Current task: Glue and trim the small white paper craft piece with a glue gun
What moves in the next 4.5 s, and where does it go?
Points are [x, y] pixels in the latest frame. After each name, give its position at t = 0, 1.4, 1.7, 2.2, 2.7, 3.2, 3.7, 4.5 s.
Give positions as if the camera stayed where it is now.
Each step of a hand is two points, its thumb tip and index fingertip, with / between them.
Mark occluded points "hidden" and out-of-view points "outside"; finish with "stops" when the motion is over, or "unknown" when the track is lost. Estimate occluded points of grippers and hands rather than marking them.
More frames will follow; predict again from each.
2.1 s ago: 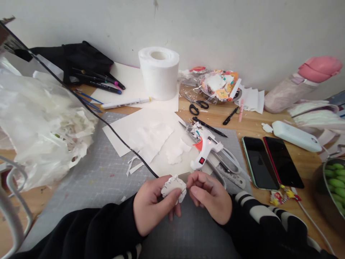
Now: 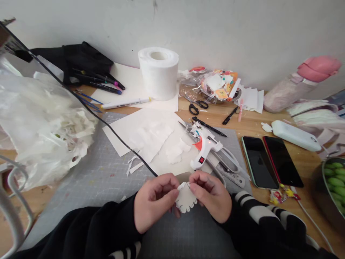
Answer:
small white paper craft piece with black marks: [185, 197] [187, 205] [188, 199] [189, 198] [189, 201] [190, 200] [190, 195] [186, 191]
left hand: [184, 190]/[180, 197] [187, 200]/[179, 201] [187, 194]/[179, 198] [183, 188]/[179, 192] [190, 193]/[178, 196] [182, 184]/[178, 192] [174, 180]/[171, 198] [184, 187]/[171, 197]
right hand: [189, 185]/[191, 189] [184, 199]/[185, 198] [184, 196]/[186, 196] [185, 197]/[188, 202] [187, 200]/[193, 206] [188, 198]/[192, 206] [188, 191]/[190, 201] [195, 165]/[195, 157]

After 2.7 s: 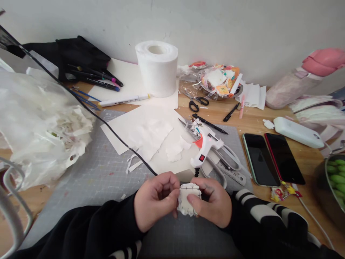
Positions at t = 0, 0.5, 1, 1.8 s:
small white paper craft piece with black marks: [189, 199] [190, 199] [190, 194] [186, 190]
left hand: [190, 192]/[178, 195] [182, 183]/[178, 191] [174, 178]/[170, 197] [185, 186]/[171, 196]
right hand: [187, 199]/[193, 204] [188, 197]/[192, 204] [189, 190]/[191, 199] [195, 163]/[195, 155]

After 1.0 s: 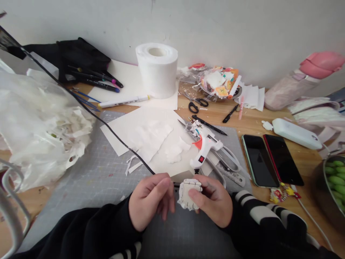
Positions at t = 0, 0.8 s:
left hand: [174, 180]/[170, 198] [184, 187]/[170, 197]
right hand: [188, 191]/[190, 201] [195, 164]/[195, 157]

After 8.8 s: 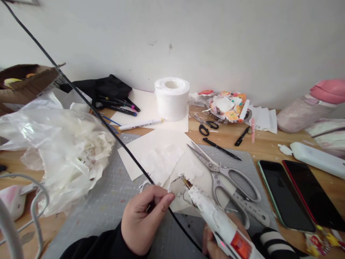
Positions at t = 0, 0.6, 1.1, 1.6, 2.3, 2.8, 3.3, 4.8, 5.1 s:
small white paper craft piece with black marks: [177, 191] [181, 202] [188, 216] [196, 236] [189, 227] [191, 241] [188, 244] [184, 237] [187, 234]
white glue gun with orange trigger: hidden [228, 186] [224, 175] [221, 173] stops
left hand: [169, 194]/[167, 208] [177, 198]/[172, 209] [189, 216]/[175, 224] [201, 240]/[185, 248] [202, 226]/[197, 233] [200, 242]/[196, 247] [197, 243]/[190, 249] [194, 238]/[188, 242] [199, 237]/[194, 241]

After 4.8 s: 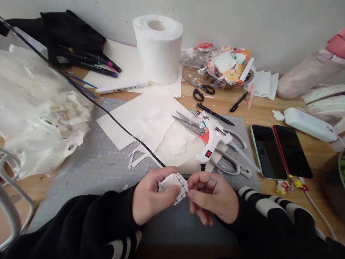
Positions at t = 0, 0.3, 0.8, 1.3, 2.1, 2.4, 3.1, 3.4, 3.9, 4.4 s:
left hand: [184, 188]/[179, 192] [189, 187]/[184, 191] [190, 184]/[186, 191] [188, 185]/[185, 192] [187, 189]/[184, 197] [187, 191]/[184, 197] [186, 190]/[184, 197] [187, 191]/[183, 198] [187, 192]/[183, 198] [187, 186]/[185, 195]
right hand: [185, 192]/[188, 192] [187, 187]/[192, 188] [188, 185]/[191, 185] [194, 174]/[192, 180] [187, 186]/[187, 189] stops

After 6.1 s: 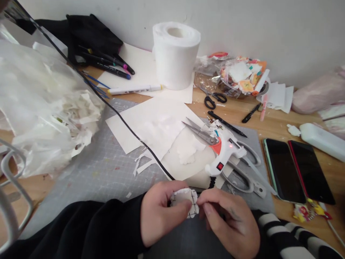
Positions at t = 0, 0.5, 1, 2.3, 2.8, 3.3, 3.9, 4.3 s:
left hand: [194, 202]/[192, 213] [194, 204]/[190, 216] [195, 205]/[190, 217] [195, 206]/[192, 217] [195, 206]/[188, 218] stops
right hand: [206, 202]/[197, 211] [211, 207]/[201, 210] [207, 205]/[197, 206] [206, 204]/[195, 205] [205, 212]/[194, 208] [206, 206]/[196, 206] [205, 208]/[194, 206] [206, 208]/[193, 207]

